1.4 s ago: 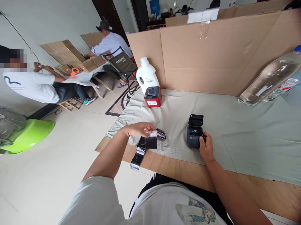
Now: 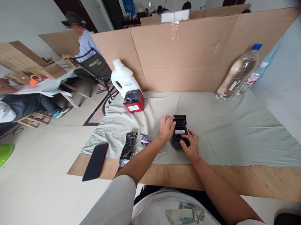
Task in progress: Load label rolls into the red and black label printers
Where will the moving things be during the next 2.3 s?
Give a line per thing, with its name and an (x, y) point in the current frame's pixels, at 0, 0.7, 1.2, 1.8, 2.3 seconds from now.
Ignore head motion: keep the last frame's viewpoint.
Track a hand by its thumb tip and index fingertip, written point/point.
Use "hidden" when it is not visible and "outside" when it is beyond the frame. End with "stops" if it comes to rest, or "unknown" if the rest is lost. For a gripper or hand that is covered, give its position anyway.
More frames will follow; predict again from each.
left hand: (176, 122)/(176, 119) (177, 131)/(178, 127) (179, 131)/(176, 123) (173, 130)/(173, 126) (171, 133)/(172, 130)
right hand: (181, 140)/(182, 137) (189, 137)/(188, 131) (184, 139)/(188, 131) (177, 141)/(188, 130) (179, 142)/(188, 126)

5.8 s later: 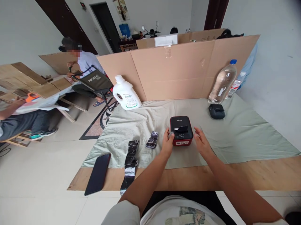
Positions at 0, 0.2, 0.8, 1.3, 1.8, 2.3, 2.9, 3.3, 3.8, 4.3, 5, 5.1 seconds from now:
small purple-black label roll: (151, 142) (151, 142) (151, 142) (151, 142) (151, 142) (151, 142) (151, 142) (134, 147) hidden hidden (119, 154) (119, 154)
black marbled label roll: (134, 144) (134, 144) (134, 144) (134, 144) (134, 144) (134, 144) (134, 144) (134, 144) (134, 144) (143, 137) (182, 126) (182, 127)
black marbled label roll: hidden hidden hidden (182, 129) (182, 127) (150, 141) (151, 154) (139, 160) (119, 168) stops
left hand: (173, 133)/(169, 127) (173, 133)/(173, 123) (172, 134)/(171, 118) (179, 126)/(182, 125) (182, 129)/(182, 125) (152, 146)/(156, 140) (151, 160)/(156, 153) (137, 154)/(141, 147) (127, 157)/(127, 154) (144, 141)/(145, 135) (180, 128)/(183, 123) (181, 129)/(183, 126)
right hand: (194, 134)/(193, 127) (192, 128)/(186, 132) (187, 135)/(192, 125) (193, 136)/(189, 128) (192, 136)/(189, 128) (192, 136)/(190, 128) (192, 136)/(189, 129) (192, 136)/(189, 128) (192, 136)/(189, 128) (191, 136)/(189, 128) (183, 142)/(184, 134) (183, 142)/(184, 134)

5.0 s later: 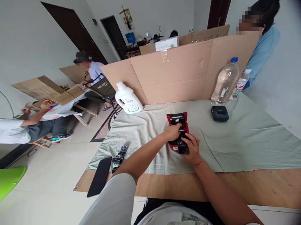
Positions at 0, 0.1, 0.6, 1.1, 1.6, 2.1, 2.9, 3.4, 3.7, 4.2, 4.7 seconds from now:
black label printer: (220, 113) (220, 113) (220, 113) (220, 113) (220, 113) (220, 113) (220, 113) (220, 113) (220, 113) (217, 111) (192, 132)
red label printer with black lid: (178, 134) (178, 134) (179, 135) (179, 135) (178, 134) (179, 134) (172, 133) (140, 114) (137, 114) stops
left hand: (179, 132)/(182, 127) (180, 133)/(182, 130) (170, 121)/(171, 117) (166, 136)/(171, 129) (170, 142)/(172, 134) (171, 143)/(171, 135) (159, 136)/(162, 129) (132, 111)/(134, 111) (127, 114)/(130, 114) (172, 127)/(172, 124) (180, 146)/(180, 138)
right hand: (180, 147)/(181, 139) (181, 148)/(181, 139) (182, 147)/(179, 143) (178, 150)/(180, 143) (176, 145)/(184, 134) (178, 146)/(187, 133) (180, 156)/(184, 134) (177, 148)/(177, 138) (176, 152)/(175, 145) (210, 115)/(218, 108) (191, 138)/(195, 127)

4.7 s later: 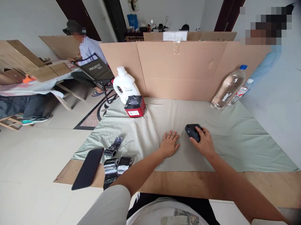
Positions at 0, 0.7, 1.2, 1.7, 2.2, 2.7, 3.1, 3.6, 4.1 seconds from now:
black label printer: (193, 131) (180, 146) stops
left hand: (179, 144)/(179, 135) (171, 140)/(175, 134) unknown
right hand: (192, 137)/(197, 127) (183, 150)/(182, 148) (184, 147)/(188, 137) (184, 147)/(189, 137) (184, 147)/(188, 138) (185, 147)/(190, 138) (186, 147)/(188, 139) (188, 146)/(187, 140) (189, 145)/(187, 140)

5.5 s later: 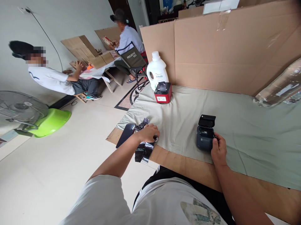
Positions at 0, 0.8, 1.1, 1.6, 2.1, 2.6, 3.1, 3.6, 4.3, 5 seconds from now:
black label printer: (205, 136) (206, 135) (205, 135) (207, 135) (208, 135) (207, 138) (206, 137) (205, 136) (263, 111) (265, 114)
black marbled label roll: (151, 140) (212, 131) (213, 133) (210, 132) (207, 133) hidden hidden hidden hidden hidden
left hand: (153, 138)/(158, 137) (210, 133)/(215, 130) (208, 133)/(211, 130) (208, 135)/(209, 131) (202, 120)/(203, 114) (202, 130)/(201, 125) (203, 132)/(201, 124) unknown
right hand: (215, 139)/(214, 134) (210, 140)/(215, 133) (209, 141)/(214, 133) (210, 141)/(214, 133) (221, 140)/(215, 136) (216, 139)/(215, 133) (210, 139)/(210, 134) (200, 143)/(211, 130) (253, 114)/(272, 111) (166, 100)/(169, 93)

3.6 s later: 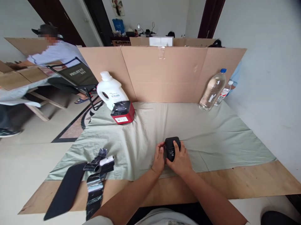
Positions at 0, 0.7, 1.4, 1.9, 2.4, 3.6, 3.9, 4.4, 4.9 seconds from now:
black label printer: (172, 148) (206, 114) (207, 116) stops
red label printer with black lid: (123, 112) (123, 112) (122, 112) (147, 116) (174, 138) stops
black marbled label roll: hidden hidden hidden hidden hidden hidden (173, 135) (174, 136) (166, 132)
right hand: (170, 157)/(176, 141) (201, 117)/(211, 113) (127, 120)/(131, 112) (156, 134)/(156, 118) (183, 158)/(186, 141) (179, 142)/(185, 130) (180, 143)/(182, 132) stops

